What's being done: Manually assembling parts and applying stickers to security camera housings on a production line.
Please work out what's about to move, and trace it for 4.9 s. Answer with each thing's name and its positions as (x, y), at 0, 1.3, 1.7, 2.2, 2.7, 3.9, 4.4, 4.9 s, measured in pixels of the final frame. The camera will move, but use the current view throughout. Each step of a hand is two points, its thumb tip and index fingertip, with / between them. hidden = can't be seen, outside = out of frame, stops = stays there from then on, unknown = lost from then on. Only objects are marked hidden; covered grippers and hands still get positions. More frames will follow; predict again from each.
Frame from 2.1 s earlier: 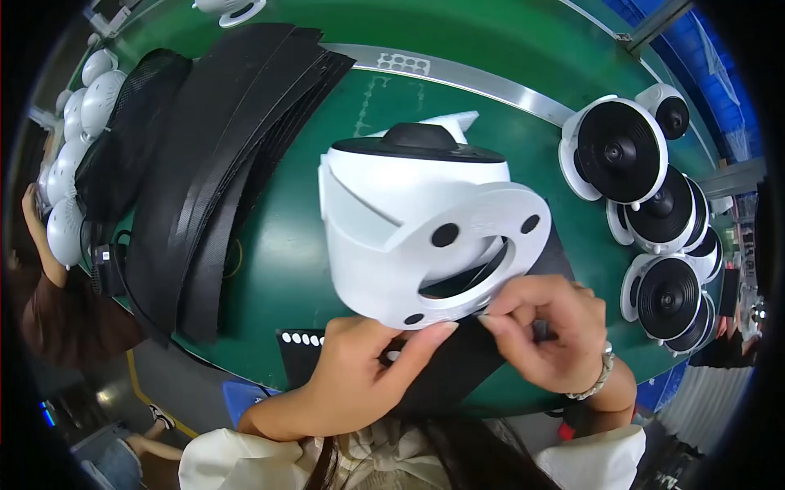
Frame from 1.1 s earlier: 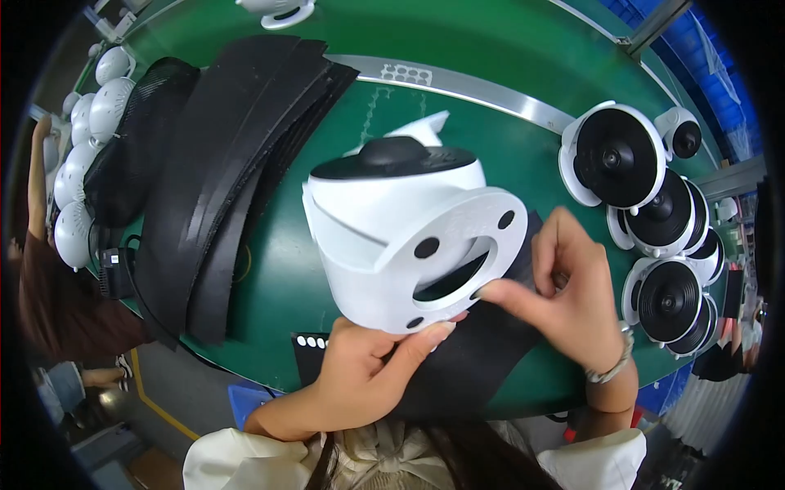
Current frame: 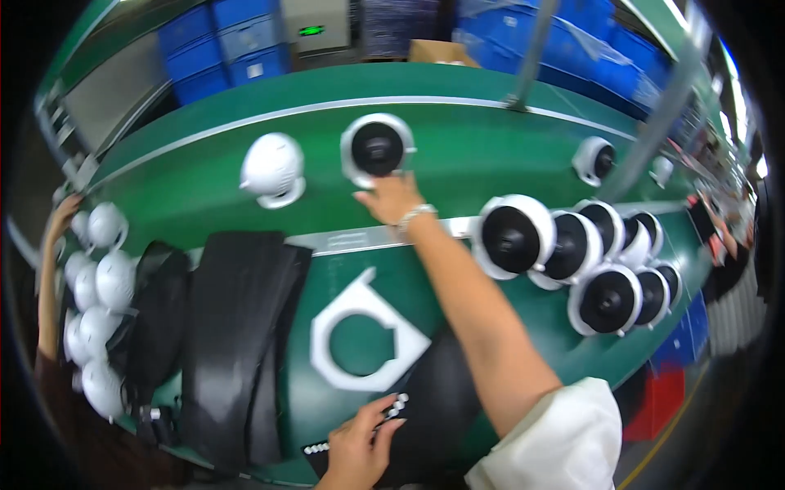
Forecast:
white round housing with black face: (377, 149) (573, 205) stops
white round housing with black face: (273, 169) (384, 319) (364, 333) (394, 335) (402, 331) (402, 331) (402, 331) (391, 336)
black adhesive pad sheet: (423, 416) (409, 434) (409, 434) (409, 434) (427, 420) (437, 420) (440, 420) (437, 426)
left hand: (393, 421)/(393, 403) (404, 421)/(312, 389) (352, 393)/(343, 379) (398, 390)/(408, 402) (422, 407)/(401, 399) (412, 432)/(421, 406) (415, 426)/(423, 404) (421, 376)/(436, 377)
right hand: (358, 198)/(368, 180) (419, 233)/(361, 268) (365, 256)/(334, 294) (407, 254)/(394, 281) (479, 357)/(491, 333) (464, 414)/(447, 411) (458, 413)/(447, 421) (403, 332)/(397, 295)

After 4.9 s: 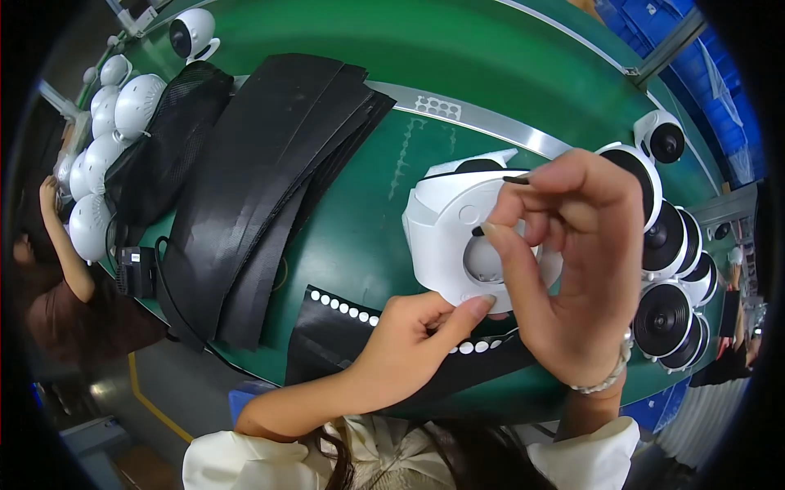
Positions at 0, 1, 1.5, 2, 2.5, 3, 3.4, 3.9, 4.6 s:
white round housing with black face: (460, 235) (477, 244) (470, 246) (466, 247) (459, 245) (459, 245) (459, 245) (459, 245) (477, 243)
black adhesive pad sheet: (435, 367) (435, 367) (435, 367) (435, 367) (467, 373) (468, 376) (460, 374) (468, 373) (455, 369)
small black round pad: (478, 230) (500, 238) (460, 239) (448, 235) (431, 225) (431, 225) (431, 225) (431, 225) (474, 233)
small black round pad: (516, 180) (588, 156) (536, 232) (525, 228) (509, 214) (509, 214) (509, 214) (509, 214) (545, 221)
left hand: (481, 304)/(491, 311) (492, 326)/(472, 339) (478, 322)/(488, 325) (476, 324)/(482, 320) (456, 385)/(474, 356) (441, 369)/(465, 351) (433, 362)/(457, 351) (464, 364)/(475, 341) (465, 331)/(467, 329)
right hand: (504, 234)/(544, 169) (554, 206)/(599, 160) (555, 239)/(559, 222) (549, 236)/(568, 230) (483, 365)/(498, 334) (493, 371)/(494, 357) (496, 372)/(489, 368) (536, 402)/(538, 395) (487, 328)/(522, 302)

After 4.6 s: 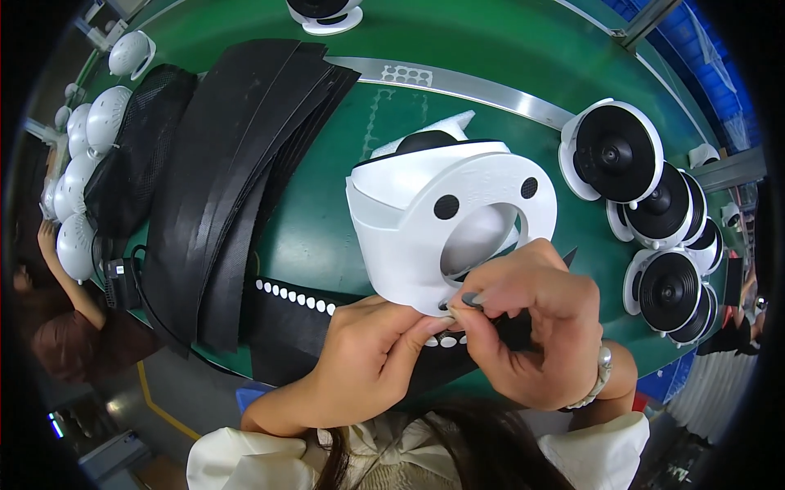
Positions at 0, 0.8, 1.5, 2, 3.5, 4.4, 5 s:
white round housing with black face: (449, 218) (428, 225) (409, 231) (427, 222) (580, 63) stops
white round housing with black face: (131, 54) (131, 54) (131, 54) (131, 54) (211, 8) (258, 3) (526, 194)
black adhesive pad sheet: (432, 361) (432, 361) (432, 361) (432, 361) (432, 361) (347, 422) (327, 431)
white foam support ring: (442, 127) (442, 127) (442, 127) (442, 127) (442, 127) (442, 127) (424, 200)
small black round pad: (446, 207) (413, 211) (393, 218) (417, 208) hidden hidden hidden
small black round pad: (529, 187) (504, 190) (490, 198) (496, 195) hidden hidden hidden
small black round pad: (444, 307) (429, 303) (421, 307) (423, 298) hidden hidden hidden
small black round pad: (471, 299) (551, 247) (494, 290) (489, 281) hidden hidden hidden
left hand: (442, 318)/(445, 316) (435, 323)/(442, 303) (411, 308)/(432, 309) (414, 299)/(437, 312) (409, 311)/(413, 296) (421, 358)/(402, 317) (391, 275)/(404, 233)
right hand: (464, 316)/(495, 288) (529, 258)/(562, 233) (505, 297)/(513, 277) (542, 200)/(538, 148) (170, 50)/outside unknown

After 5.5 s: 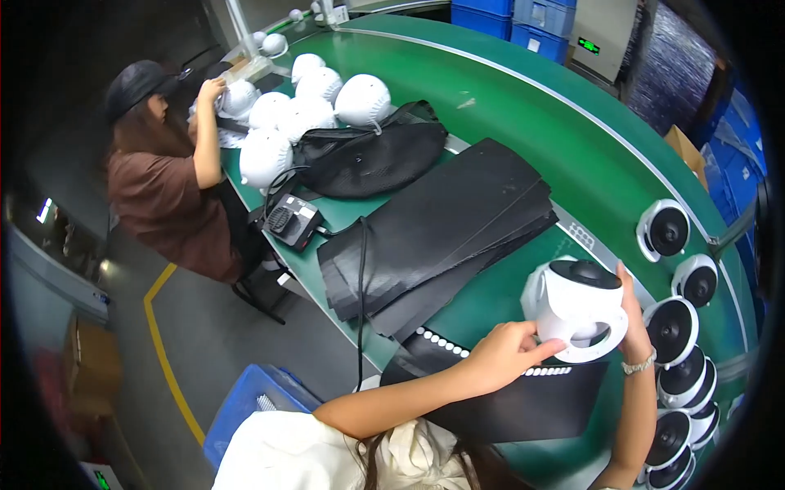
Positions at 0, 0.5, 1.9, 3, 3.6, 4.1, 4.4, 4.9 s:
black adhesive pad sheet: (509, 398) (509, 398) (550, 402) (552, 397) (542, 406) (537, 401) stops
small black round pad: hidden hidden hidden hidden hidden (612, 286) (612, 288) (650, 260)
left hand: (560, 342)/(537, 349) (553, 369)/(536, 359) (519, 399)/(540, 390) (529, 394)/(547, 389) (547, 391)/(547, 389) (550, 358)/(545, 364) (551, 358)/(547, 362) (549, 358)/(539, 366)
right hand: (622, 264)/(591, 276) (615, 304)/(622, 293) (549, 418)/(566, 394) (560, 412)/(566, 397) (616, 381)/(645, 361) (598, 316)/(628, 281) (597, 313)/(628, 284) (604, 308)/(653, 268)

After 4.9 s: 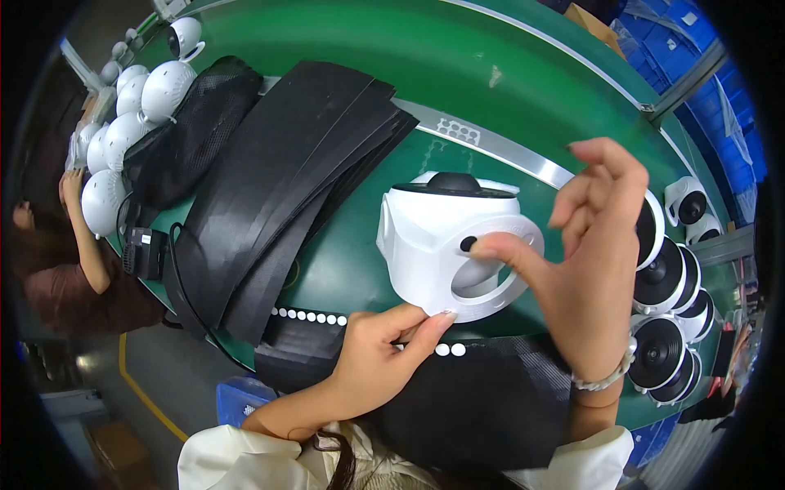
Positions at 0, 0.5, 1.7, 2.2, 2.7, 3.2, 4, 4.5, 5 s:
black adhesive pad sheet: (432, 390) (432, 390) (442, 400) (445, 404) (442, 409) (443, 396) (442, 395) (442, 391) (420, 377)
small black round pad: (469, 244) (455, 247) (456, 232) (456, 232) (456, 232) (456, 232) (456, 232) (456, 232) (478, 240)
small black round pad: (570, 146) (523, 248) (525, 230) (525, 230) (525, 230) (525, 230) (525, 230) (525, 230) (536, 236)
left hand: (446, 320)/(437, 329) (439, 316)/(426, 332) (454, 398)/(464, 363) (437, 394)/(451, 360) (437, 401)/(449, 377) (421, 384)/(452, 361) (422, 386)/(453, 359) (421, 385)/(451, 355) (447, 348)/(447, 333)
right hand: (507, 237)/(578, 158) (534, 259)/(542, 246) (488, 393)/(499, 342) (490, 387)/(493, 358) (482, 409)/(493, 375) (497, 398)/(488, 374) (488, 395)/(470, 394) (489, 386)/(473, 391) (497, 357)/(526, 326)

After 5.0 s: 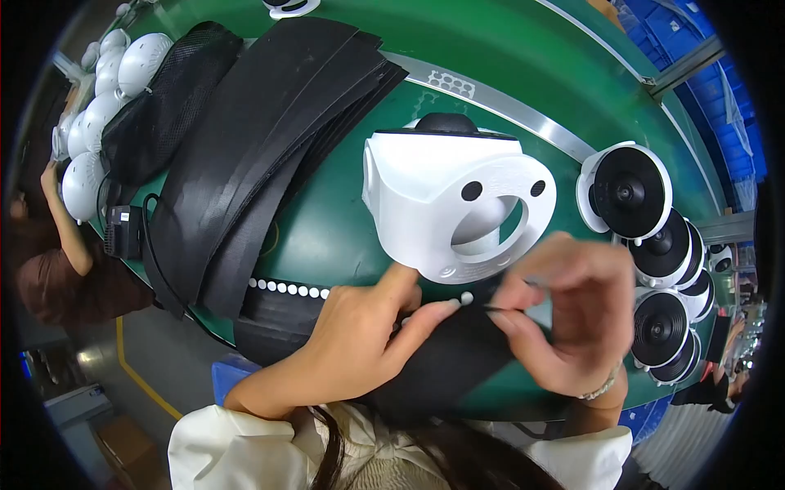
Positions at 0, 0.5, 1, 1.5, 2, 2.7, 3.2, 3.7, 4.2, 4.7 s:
white round housing with black face: (456, 198) (450, 194) (450, 194) (467, 204) (541, 205) (730, 346) (577, 54) (638, 74) stops
white round housing with black face: (626, 191) (626, 191) (626, 191) (626, 191) (626, 191) (626, 191) (626, 191) (626, 191) (639, 190) (499, 210)
black adhesive pad sheet: (411, 355) (411, 355) (411, 355) (411, 355) (411, 355) (411, 355) (362, 354) (391, 355) (398, 366) (392, 368)
small black round pad: (471, 191) (479, 191) (475, 188) (463, 195) (448, 192) hidden hidden hidden hidden hidden
small black round pad: hidden (478, 263) (475, 286) (533, 255) (495, 265) hidden hidden hidden hidden hidden
left hand: (439, 317)/(438, 300) (434, 296)/(441, 277) (435, 292)/(442, 281) (439, 288)/(440, 292) (431, 276)/(429, 289) (442, 284)/(440, 276) (465, 308)/(464, 282) (433, 318)/(425, 309) (432, 340)/(437, 319) (446, 355)/(443, 345)
right hand: (496, 328)/(532, 291) (467, 287)/(500, 259) (453, 287)/(498, 278) (545, 265)/(549, 255) (504, 276)/(513, 260) (496, 242)/(499, 211) (538, 100)/(544, 78) (503, 167)/(533, 126) (587, 228)/(597, 205) (566, 220)/(559, 183)

